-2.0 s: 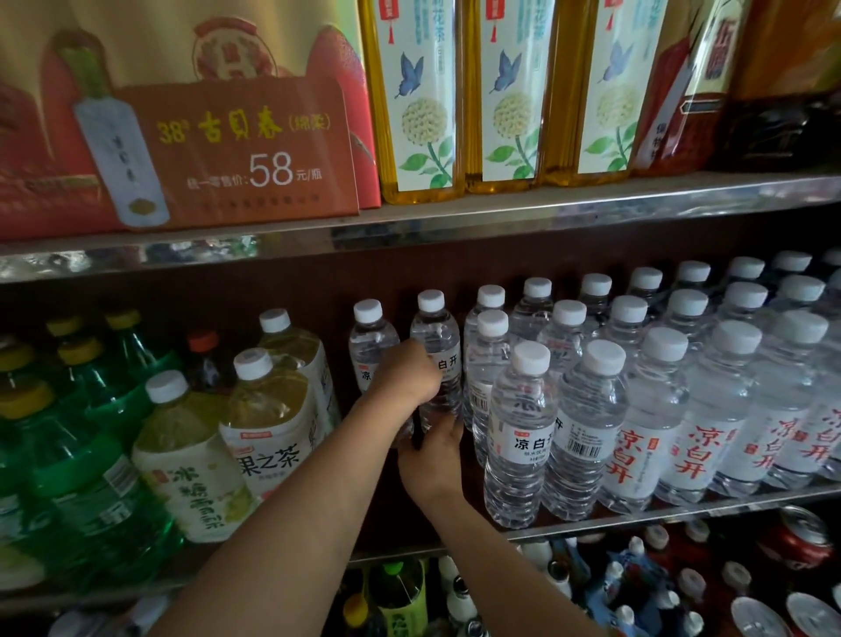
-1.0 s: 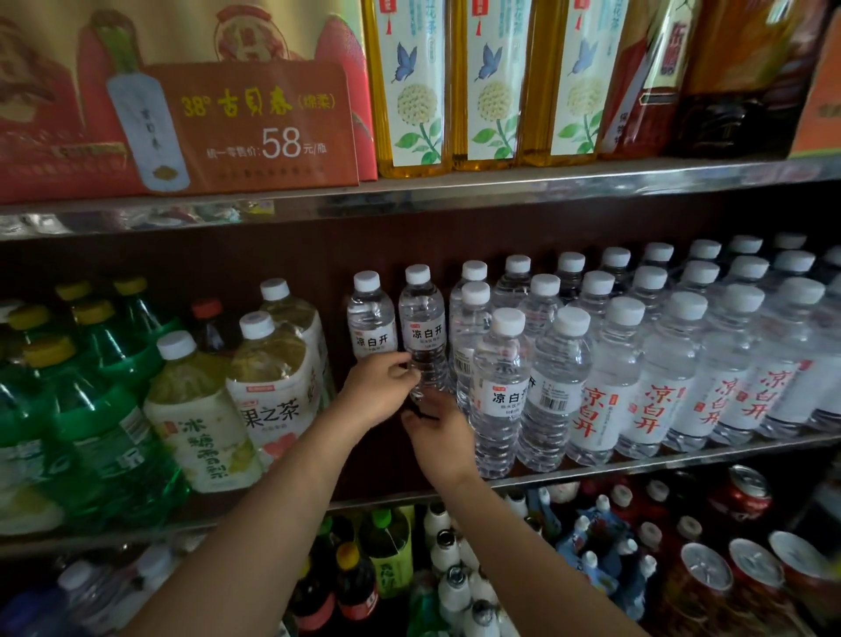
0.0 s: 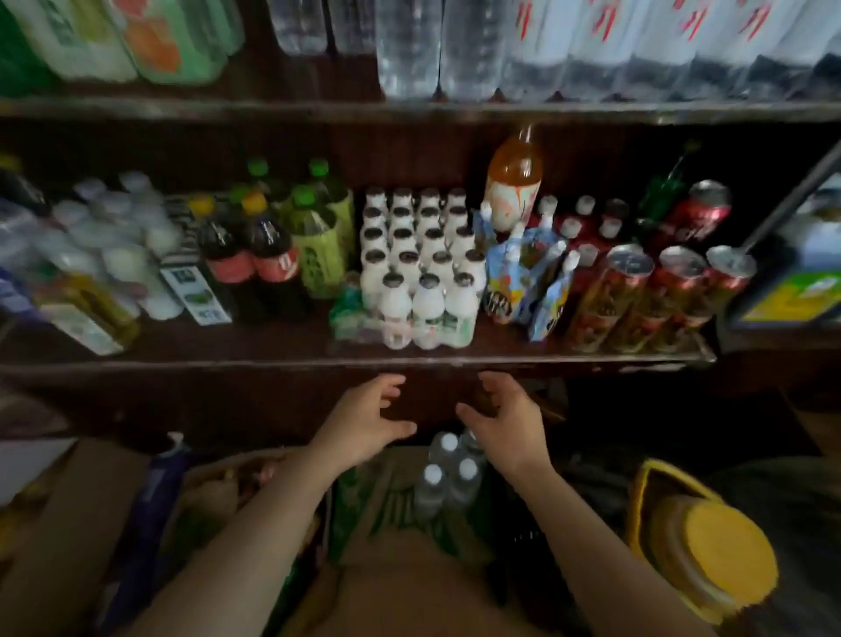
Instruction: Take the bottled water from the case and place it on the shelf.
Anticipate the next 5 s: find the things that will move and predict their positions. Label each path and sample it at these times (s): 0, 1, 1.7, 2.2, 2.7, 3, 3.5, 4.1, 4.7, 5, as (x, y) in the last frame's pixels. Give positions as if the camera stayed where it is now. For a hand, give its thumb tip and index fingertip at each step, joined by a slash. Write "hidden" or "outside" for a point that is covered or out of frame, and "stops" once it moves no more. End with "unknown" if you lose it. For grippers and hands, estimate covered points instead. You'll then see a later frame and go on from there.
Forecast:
clear water bottle with black lettering: (430, 493) (421, 493) (300, 105) outside outside outside outside outside outside outside
left hand: (421, 426)/(405, 377) (437, 510)/(428, 476) (267, 77)/outside outside outside outside outside outside outside outside
right hand: (457, 400)/(481, 370) (412, 530)/(435, 494) (277, 249)/(328, 166) outside outside (290, 6)/outside (337, 38)/outside (310, 42)/outside outside outside

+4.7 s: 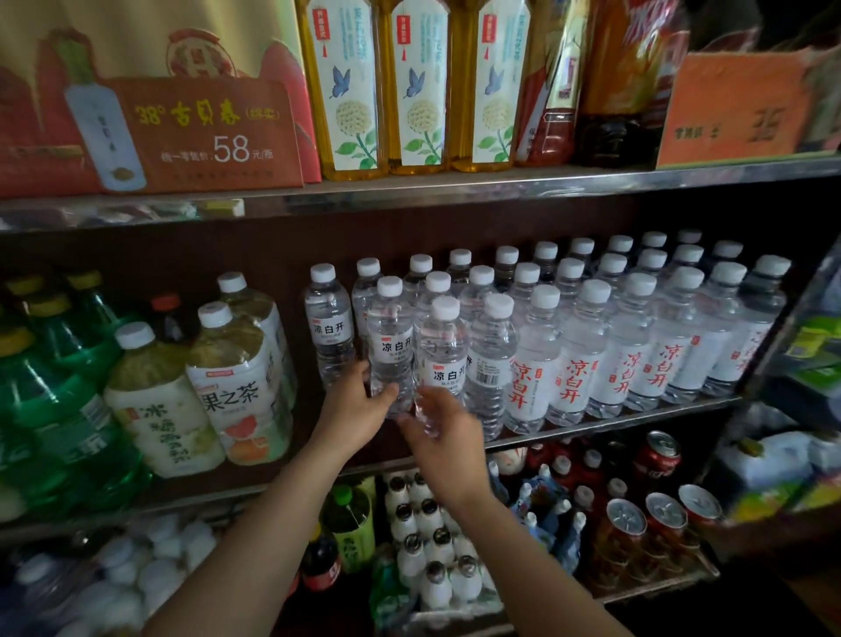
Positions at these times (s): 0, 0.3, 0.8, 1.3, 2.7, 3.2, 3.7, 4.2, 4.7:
clear water bottle with black lettering: (392, 347) (382, 313) stops
clear water bottle with black lettering: outside outside outside outside outside (455, 527) (378, 389) (393, 372) (392, 374)
left hand: (396, 381)/(385, 363) (420, 451)/(418, 438) outside/(476, 634) outside outside (482, 547)/(465, 496) (396, 387)/(377, 355) (409, 373)/(377, 348) (419, 365)/(376, 351)
right hand: (400, 413)/(414, 385) (472, 484)/(470, 428) outside/(551, 610) outside outside (459, 586)/(467, 510) (374, 437)/(397, 397) (403, 420)/(414, 398) (428, 409)/(424, 389)

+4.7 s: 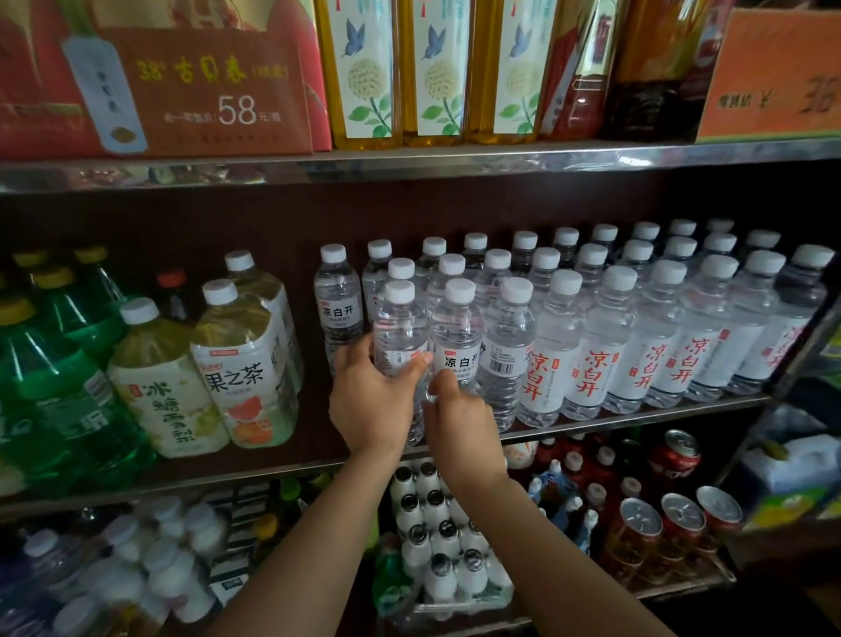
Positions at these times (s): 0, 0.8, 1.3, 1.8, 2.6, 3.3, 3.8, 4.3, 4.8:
clear water bottle with black lettering: outside outside outside outside outside (464, 593) (320, 413) (332, 356) (350, 336)
left hand: (429, 351)/(386, 335) (424, 397)/(353, 355) outside/(485, 590) outside outside outside/(471, 550) (331, 426)/(312, 378) (333, 350)/(323, 313) (347, 327)/(328, 292)
right hand: (438, 397)/(434, 377) (489, 444)/(501, 420) outside/(571, 596) outside outside outside/(485, 620) (307, 475)/(328, 429) (333, 424)/(344, 402) (330, 411)/(353, 383)

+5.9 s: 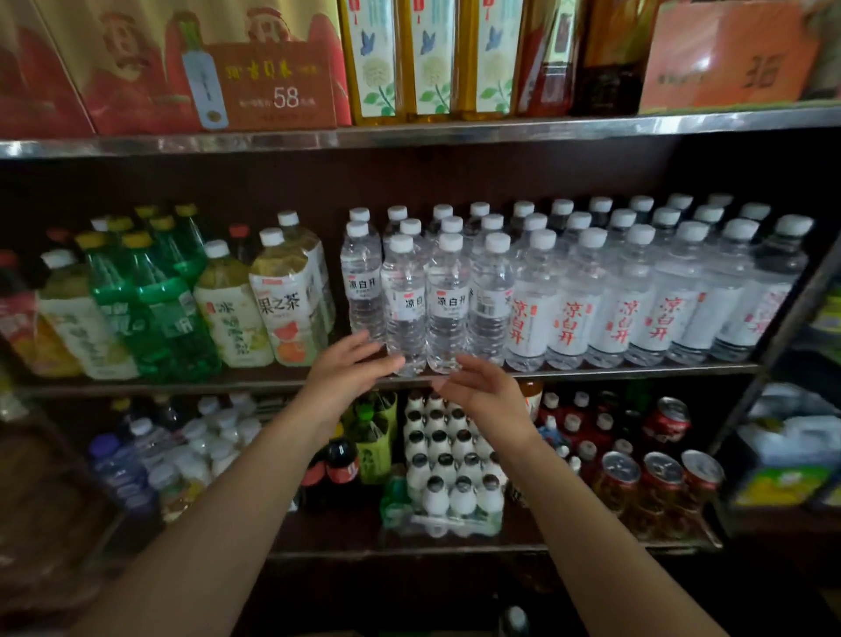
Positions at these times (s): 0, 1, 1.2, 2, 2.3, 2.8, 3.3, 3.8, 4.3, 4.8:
clear water bottle with black lettering: (514, 623) (514, 623) (513, 623) (492, 598) (477, 537) (376, 397) (356, 312) (363, 306) stops
left hand: (403, 359)/(375, 330) outside/(495, 589) outside/(515, 611) (520, 636)/(497, 590) (511, 579)/(485, 528) (403, 405)/(378, 377) (370, 308)/(354, 288) (375, 301)/(358, 285) (367, 336)/(346, 311) (364, 334)/(361, 313)
right hand: (435, 382)/(452, 357) outside/(547, 625) outside/(539, 632) (496, 612)/(502, 597) (467, 568)/(480, 546) (362, 451)/(383, 404) (343, 349)/(375, 312) (344, 365)/(360, 342) (362, 373)/(382, 337) (366, 283)/(365, 263)

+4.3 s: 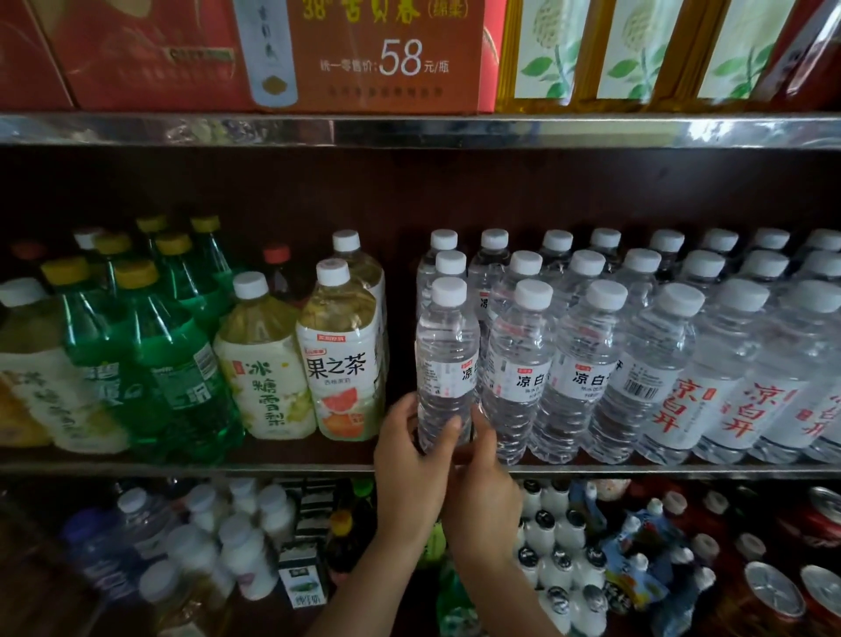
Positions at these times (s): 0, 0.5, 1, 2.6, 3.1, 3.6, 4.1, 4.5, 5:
clear water bottle with black lettering: (645, 377) (645, 377) (645, 377) (645, 377) (645, 377) (645, 377) (645, 377) (645, 377) (628, 376)
left hand: (462, 418)/(431, 380) (458, 414)/(443, 376) (477, 437)/(436, 384) unknown
right hand: (442, 459)/(472, 411) (491, 359)/(488, 326) (457, 350)/(436, 293) (500, 481)/(533, 434) (551, 448)/(538, 415) (572, 443)/(537, 409) (562, 442)/(541, 412) (710, 373)/(729, 343) (678, 355)/(613, 315)

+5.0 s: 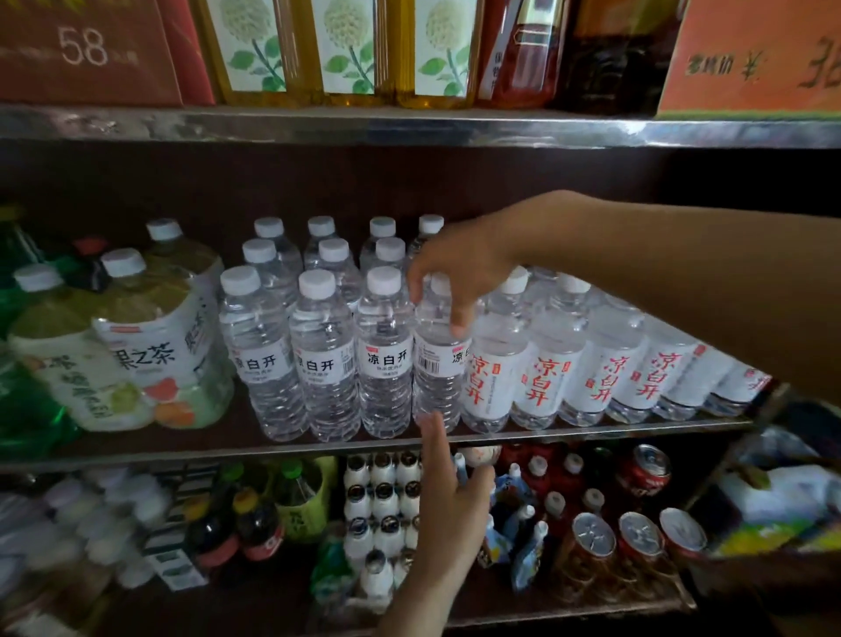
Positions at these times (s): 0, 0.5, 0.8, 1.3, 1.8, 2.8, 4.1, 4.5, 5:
left hand: (487, 452)/(435, 398) (483, 444)/(427, 392) (488, 443)/(427, 391) (521, 444)/(484, 387) (534, 441)/(478, 394) (486, 426)/(484, 412) (521, 400)/(527, 417) (521, 400)/(527, 417) (529, 402)/(550, 417)
right hand: (450, 335)/(411, 298) (425, 327)/(440, 298) (429, 303)/(435, 257) (493, 307)/(504, 275) (485, 329)/(516, 298) (506, 333)/(487, 295) (535, 318)/(552, 275) (543, 331)/(568, 292) (557, 334)/(544, 294)

